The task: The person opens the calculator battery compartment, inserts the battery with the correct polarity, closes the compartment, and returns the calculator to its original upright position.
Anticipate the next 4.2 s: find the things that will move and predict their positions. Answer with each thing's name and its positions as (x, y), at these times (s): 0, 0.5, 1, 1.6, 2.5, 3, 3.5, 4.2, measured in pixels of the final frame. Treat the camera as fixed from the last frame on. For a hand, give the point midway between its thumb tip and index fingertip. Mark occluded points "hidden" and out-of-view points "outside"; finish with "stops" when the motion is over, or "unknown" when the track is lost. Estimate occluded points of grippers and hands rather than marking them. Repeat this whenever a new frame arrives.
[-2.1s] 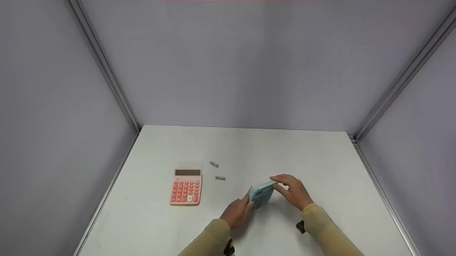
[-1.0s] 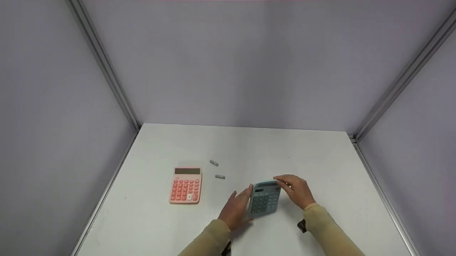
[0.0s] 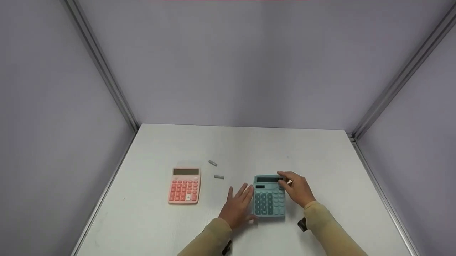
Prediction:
light blue calculator: (269, 196) (271, 192) (271, 190) (274, 188) (279, 186) (285, 186) stops
left hand: (254, 204) (256, 199) (256, 198) (260, 195) (267, 193) (271, 192) stops
right hand: (277, 178) (278, 176) (277, 176) (279, 175) (284, 173) (289, 173) (291, 174) unknown

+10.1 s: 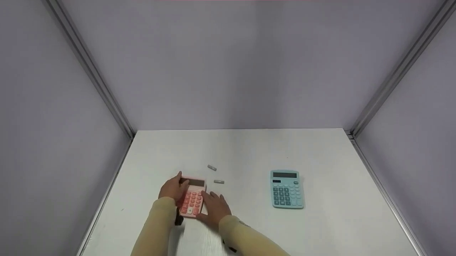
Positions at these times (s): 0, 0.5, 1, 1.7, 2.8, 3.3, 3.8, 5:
pink calculator: (190, 197) (191, 197) (199, 199) (210, 204) (231, 209) (233, 209) (232, 208) (231, 203)
left hand: (183, 177) (184, 181) (190, 183) (201, 190) (220, 196) (222, 195) (222, 195) (223, 187)
right hand: (198, 203) (199, 204) (207, 204) (223, 210) (241, 213) (243, 211) (243, 211) (241, 203)

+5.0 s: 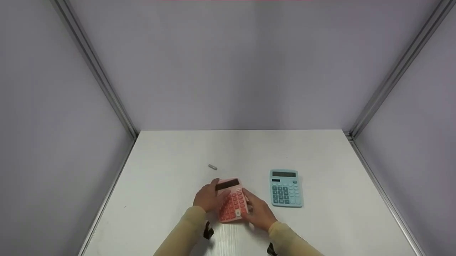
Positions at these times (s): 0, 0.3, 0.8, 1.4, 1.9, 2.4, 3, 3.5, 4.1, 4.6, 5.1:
left hand: (223, 184) (222, 182) (219, 180) (218, 180) (220, 180) (220, 181) (219, 188) (223, 191) (227, 199) (223, 200) (224, 202)

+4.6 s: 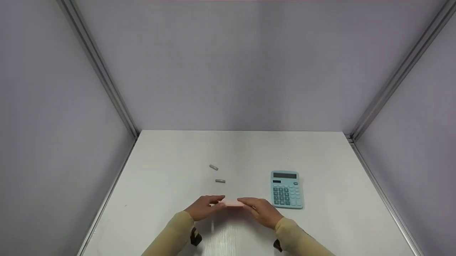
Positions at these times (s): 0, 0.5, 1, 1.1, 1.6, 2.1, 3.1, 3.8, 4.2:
left hand: (224, 200) (224, 202) (225, 210) stops
right hand: (238, 203) (240, 206) (241, 212) (241, 213) (240, 216) (241, 215) (240, 213) stops

